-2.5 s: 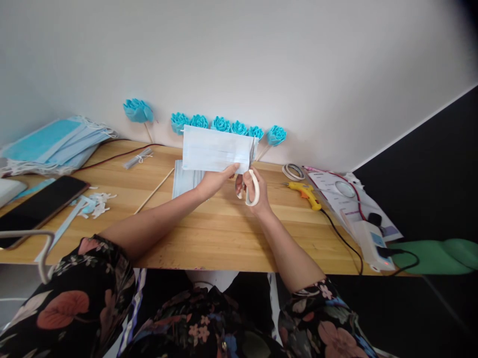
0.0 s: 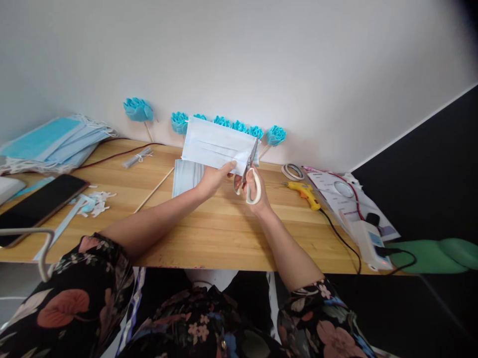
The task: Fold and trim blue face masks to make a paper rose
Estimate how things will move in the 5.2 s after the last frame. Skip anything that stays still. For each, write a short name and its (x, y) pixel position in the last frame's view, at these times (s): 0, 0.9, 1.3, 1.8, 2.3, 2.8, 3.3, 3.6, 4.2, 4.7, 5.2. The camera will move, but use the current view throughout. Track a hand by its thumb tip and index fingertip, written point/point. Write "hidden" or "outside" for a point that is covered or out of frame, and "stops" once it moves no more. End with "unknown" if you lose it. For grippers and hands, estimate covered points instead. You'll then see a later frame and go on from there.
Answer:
pale blue pleated face mask: (220, 146) (211, 136) (213, 141) (211, 141) (217, 148) (218, 150) (219, 153) (219, 155) (219, 156) (214, 152) (201, 130)
white-handled scissors: (249, 173) (240, 178) (242, 175) (242, 175) (245, 174) (248, 173) (249, 173) (249, 173) (249, 174) (247, 172) (261, 166)
left hand: (238, 160)/(231, 166) (233, 146)/(228, 146) (230, 148)/(227, 144) (228, 144)/(224, 142) (235, 155)/(229, 157) (235, 159)/(231, 159) (236, 160)/(233, 161) (237, 160)/(233, 161) (237, 160)/(234, 162) (232, 154)/(230, 155) (216, 135)/(215, 129)
right hand: (248, 170)/(239, 174) (237, 175)/(230, 172) (238, 174)/(233, 175) (238, 174)/(232, 172) (242, 172)/(236, 177) (245, 170)/(240, 176) (245, 169)/(240, 177) (244, 169)/(241, 177) (244, 169)/(241, 180) (243, 171)/(236, 175) (253, 163)/(251, 158)

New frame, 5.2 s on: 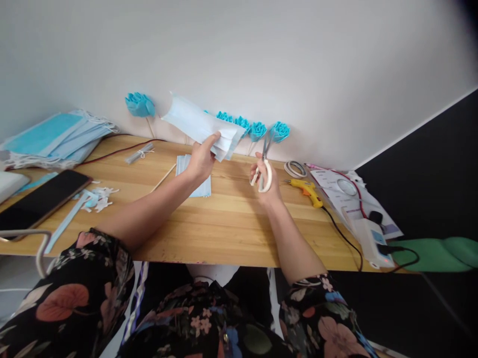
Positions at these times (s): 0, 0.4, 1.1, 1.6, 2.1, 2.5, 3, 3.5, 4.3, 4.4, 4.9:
pale blue pleated face mask: (204, 126) (236, 143) (246, 138) (252, 171) (237, 178) (238, 175) (235, 176) (233, 189) (242, 182) (242, 182) (239, 175)
white-handled scissors: (264, 163) (265, 167) (277, 162) (285, 161) (272, 164) (269, 165) (275, 160) (264, 167) (278, 161) stops
left hand: (219, 131)/(217, 125) (246, 159)/(243, 154) (235, 140)/(230, 147) (247, 165)/(243, 167) (241, 153)/(234, 160) (240, 150)/(232, 159) (244, 159)/(238, 166) (246, 176)/(243, 179) (226, 189)/(224, 187) (228, 187)/(228, 185) (244, 175)/(239, 175)
right hand: (256, 160)/(254, 155) (250, 167)/(254, 158) (260, 162)/(266, 154) (269, 159)/(273, 152) (257, 163)/(260, 157) (255, 163)/(259, 157) (259, 161)/(265, 151) (248, 168)/(254, 161) (262, 161)/(268, 154) stops

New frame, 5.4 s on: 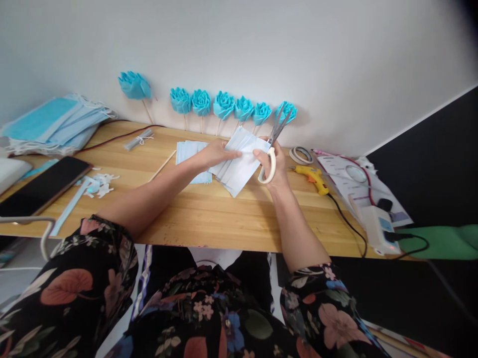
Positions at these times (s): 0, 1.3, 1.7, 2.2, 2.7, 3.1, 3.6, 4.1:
pale blue pleated face mask: (240, 160) (239, 164) (239, 168) (260, 155) (259, 155) (254, 158) (241, 167) (242, 160)
white-handled scissors: (271, 149) (265, 151) (265, 150) (296, 143) (296, 143) (291, 143) (270, 150) (270, 150)
left hand: (245, 155)/(239, 156) (246, 148)/(242, 159) (247, 164)/(244, 159) (246, 183)/(239, 185) (241, 170)/(238, 176) (241, 150)/(243, 160) (249, 163)/(245, 164) (241, 139)/(235, 151)
right hand: (252, 149)/(257, 142) (249, 151)/(252, 143) (247, 151)/(253, 141) (280, 139)/(283, 132) (280, 140)/(285, 132) (276, 142)/(280, 134) (256, 148)/(260, 139) (255, 148)/(259, 138)

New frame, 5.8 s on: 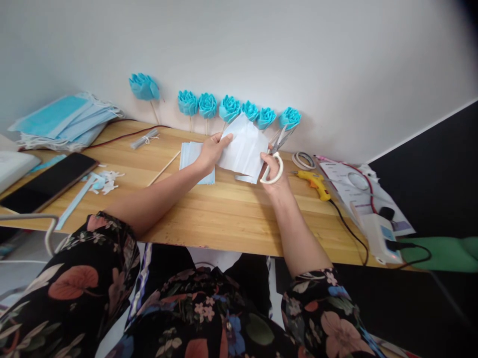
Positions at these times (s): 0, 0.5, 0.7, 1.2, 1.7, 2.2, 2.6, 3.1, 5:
pale blue pleated face mask: (243, 146) (240, 141) (238, 137) (241, 138) (244, 136) (244, 133) (236, 127) (238, 132) (254, 141)
white-handled scissors: (274, 155) (270, 156) (265, 158) (269, 155) (274, 155) (277, 153) (256, 176) (256, 178) (253, 183)
right hand: (263, 153)/(262, 144) (259, 153)/(255, 146) (252, 157)/(250, 152) (255, 155)/(258, 146) (259, 154)/(260, 146) (262, 152)/(263, 142) (255, 177)/(253, 168) (255, 179)/(254, 171) (271, 148)/(268, 165)

